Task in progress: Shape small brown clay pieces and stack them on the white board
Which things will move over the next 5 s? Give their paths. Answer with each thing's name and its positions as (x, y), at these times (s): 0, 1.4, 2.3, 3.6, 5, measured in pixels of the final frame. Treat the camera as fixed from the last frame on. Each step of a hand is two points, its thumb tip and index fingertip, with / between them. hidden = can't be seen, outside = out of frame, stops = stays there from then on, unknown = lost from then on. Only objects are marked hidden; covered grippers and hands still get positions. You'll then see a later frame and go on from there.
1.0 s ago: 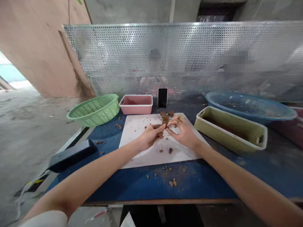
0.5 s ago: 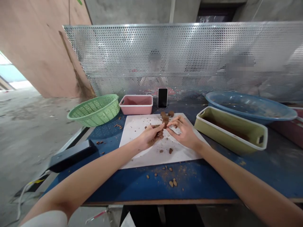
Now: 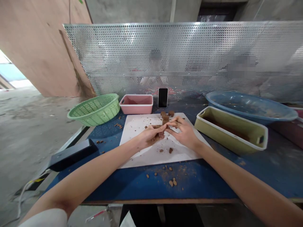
left hand: (168, 126)/(166, 130) (168, 125)/(167, 129) (168, 125)/(167, 129) (168, 127)/(168, 130) (146, 107)/(149, 107)

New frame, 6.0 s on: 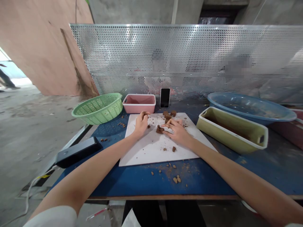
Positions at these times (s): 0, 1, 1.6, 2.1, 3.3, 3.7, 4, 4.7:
left hand: (148, 115)/(150, 115) (153, 120)/(158, 121) (155, 128)/(165, 130) stops
right hand: (163, 131)/(161, 128) (165, 131)/(162, 127) (165, 134)/(167, 139) (166, 133)/(168, 138) (165, 133)/(167, 138) stops

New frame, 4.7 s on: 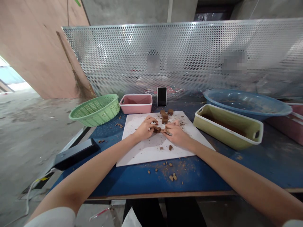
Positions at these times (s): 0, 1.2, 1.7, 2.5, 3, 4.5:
left hand: (152, 127)/(159, 130) (152, 128)/(160, 130) (149, 128)/(158, 118) (148, 127)/(156, 118) (148, 126)/(155, 118) (147, 121)/(147, 115)
right hand: (162, 132)/(162, 135) (162, 129)/(161, 131) (161, 129)/(159, 125) (160, 128)/(160, 130) (159, 130)/(158, 127) (164, 130)/(162, 125)

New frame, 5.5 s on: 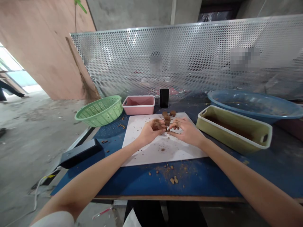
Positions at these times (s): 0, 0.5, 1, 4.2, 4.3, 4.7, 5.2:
small brown clay piece: (167, 129) (166, 130) (165, 129) hidden hidden hidden (168, 119)
left hand: (167, 131)/(163, 124) (168, 132)/(161, 118) (166, 126)/(163, 119) unknown
right hand: (167, 132)/(170, 131) (167, 134)/(161, 130) (167, 133)/(163, 131) (169, 116)/(178, 92) unknown

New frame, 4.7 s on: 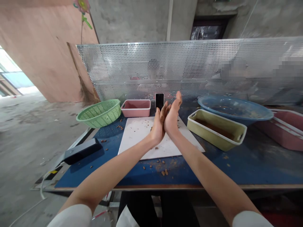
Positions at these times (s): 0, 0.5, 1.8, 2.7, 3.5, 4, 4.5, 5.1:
small brown clay piece: hidden (160, 120) (159, 125) (159, 126) (158, 127) (159, 126) (155, 127) (162, 129)
left hand: (158, 106)/(169, 101) (160, 118)/(159, 113) (162, 127)/(160, 129) (160, 128)/(159, 130) (160, 128)/(160, 127) (161, 126)/(161, 127) (164, 129)/(161, 128) (163, 129)/(165, 130)
right hand: (173, 102)/(173, 94) (161, 112)/(160, 107) (161, 125)/(160, 124) (161, 127)/(161, 126) (165, 122)/(165, 122) (187, 115)/(186, 115) unknown

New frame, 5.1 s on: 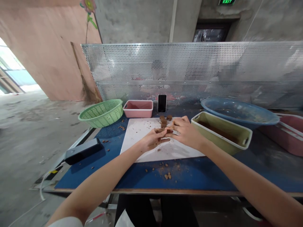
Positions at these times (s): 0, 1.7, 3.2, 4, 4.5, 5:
small brown clay piece: (167, 131) hidden hidden hidden hidden (162, 125)

